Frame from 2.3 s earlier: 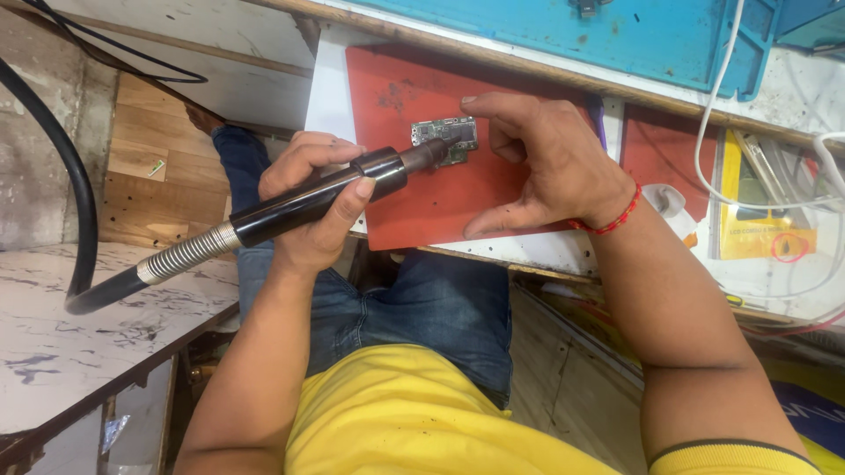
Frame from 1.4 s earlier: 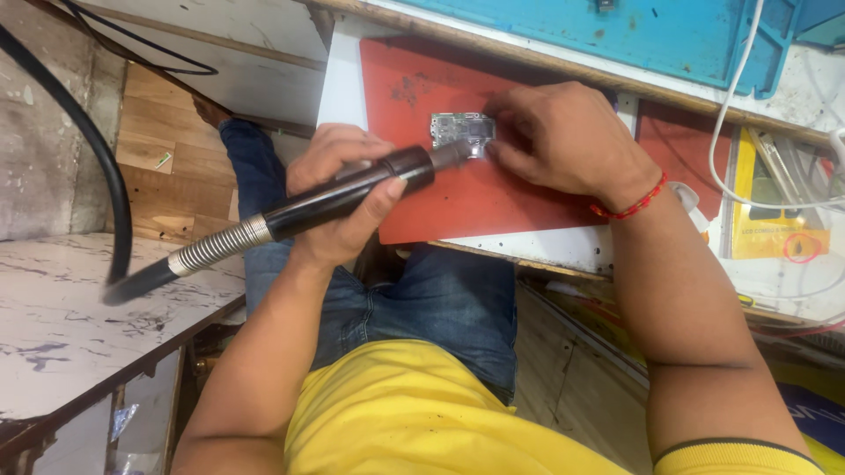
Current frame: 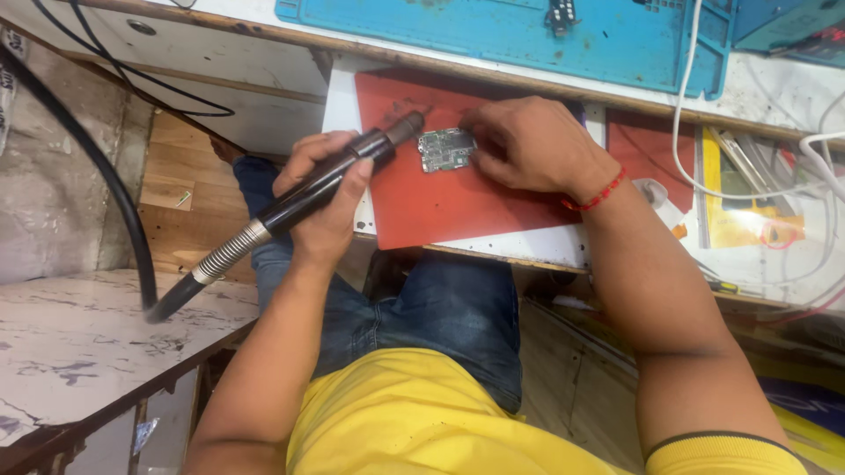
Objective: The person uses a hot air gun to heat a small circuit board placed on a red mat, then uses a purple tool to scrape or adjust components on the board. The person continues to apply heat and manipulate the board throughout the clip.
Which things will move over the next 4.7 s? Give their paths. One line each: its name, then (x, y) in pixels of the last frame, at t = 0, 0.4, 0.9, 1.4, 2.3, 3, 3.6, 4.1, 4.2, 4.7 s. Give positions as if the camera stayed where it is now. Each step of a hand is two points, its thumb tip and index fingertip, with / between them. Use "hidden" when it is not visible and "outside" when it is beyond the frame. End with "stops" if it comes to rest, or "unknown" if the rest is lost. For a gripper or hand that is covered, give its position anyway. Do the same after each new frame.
black hot air gun: (321, 185) (321, 201) (304, 185) (282, 183) (324, 193) (334, 207) (328, 209) (335, 193) (316, 187) (328, 193)
small green circuit board: (446, 149) (439, 146) (439, 146) (439, 146) (455, 138) (432, 119) (433, 129) (431, 124) (431, 133) (438, 127)
left hand: (371, 170)/(356, 149) (357, 176)/(344, 159) (349, 166)/(337, 151) (321, 160)/(313, 145) (360, 175)/(346, 152) (381, 188)/(363, 165) (367, 176)/(355, 163) (376, 178)/(362, 155) (366, 166)/(349, 148) (375, 175)/(358, 158)
right hand: (480, 154)/(465, 121) (466, 176)/(484, 47) (473, 180)/(452, 107) (472, 139)/(458, 104) (475, 143)/(454, 118) (476, 141)/(457, 111) (472, 142)/(453, 109) (477, 144)/(461, 112) (479, 145)/(463, 113) (475, 149)/(459, 119)

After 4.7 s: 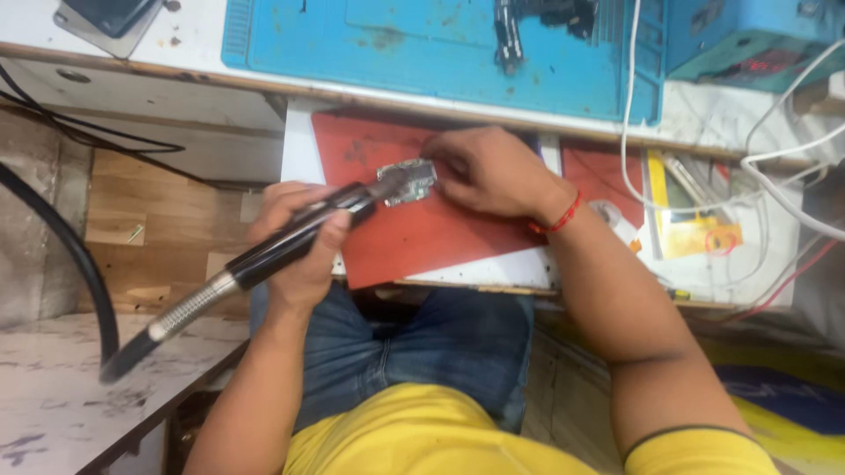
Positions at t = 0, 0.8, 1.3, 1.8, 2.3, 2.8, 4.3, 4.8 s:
black hot air gun: (301, 237) (302, 245) (274, 236) (289, 241) (301, 247) (303, 256) (278, 231) (293, 241)
left hand: (348, 216)/(330, 200) (347, 226)/(330, 205) (321, 214)/(303, 200) (330, 217)/(314, 202) (343, 224)/(323, 207) (345, 225)/(325, 207) (331, 214)/(308, 199) (339, 224)/(321, 201)
right hand: (444, 183)/(427, 155) (455, 186)/(433, 149) (453, 181)/(436, 152) (450, 180)/(436, 149) (443, 181)/(430, 153) (442, 186)/(433, 160) (445, 177)/(449, 157) (448, 199)/(444, 160)

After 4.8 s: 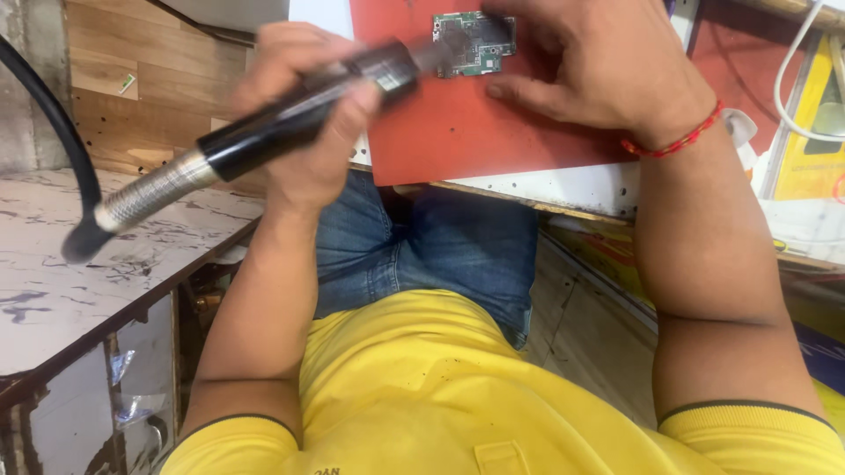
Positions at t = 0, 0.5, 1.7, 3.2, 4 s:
black hot air gun: (308, 112) (316, 137) (327, 141) (319, 130) (333, 124)
small green circuit board: (474, 44) (476, 42) (458, 54) (465, 59) (458, 67)
left hand: (371, 96)/(347, 61) (372, 112)/(344, 94) (391, 120)/(360, 91) (388, 114)/(359, 87) (396, 108)/(365, 69)
right hand: (509, 86)/(514, 26) (507, 73)/(494, 12) (504, 72)/(491, 24) (505, 68)/(493, 27) (499, 78)/(487, 35)

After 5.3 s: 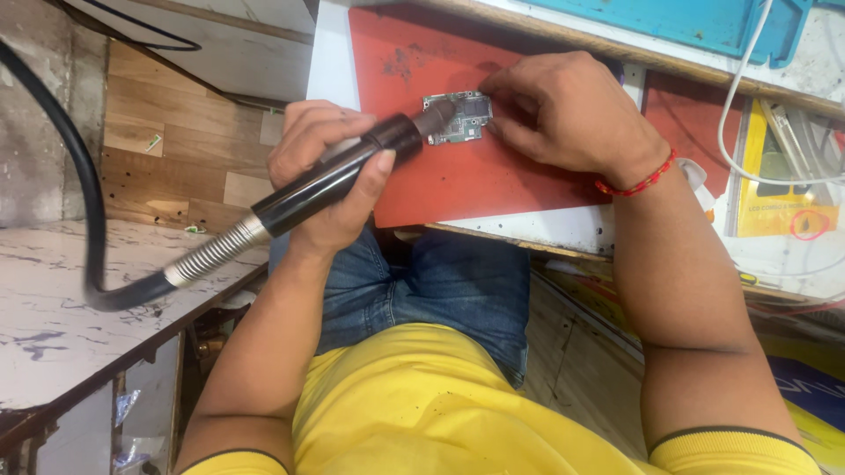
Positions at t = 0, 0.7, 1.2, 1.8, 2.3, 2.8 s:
black hot air gun: (337, 175) (342, 172) (316, 156) (334, 178) (326, 131) (322, 126)
small green circuit board: (458, 117) (479, 104) (482, 111) (483, 115) (492, 108) (491, 99)
left hand: (393, 158)/(370, 133) (397, 152)/(381, 130) (371, 142)/(359, 123) (385, 156)/(371, 135) (382, 126)/(369, 108) (369, 116)/(357, 88)
right hand: (500, 120)/(486, 91) (502, 140)/(493, 84) (508, 130)/(497, 78) (503, 138)/(506, 81) (513, 135)/(525, 71) (512, 125)/(526, 64)

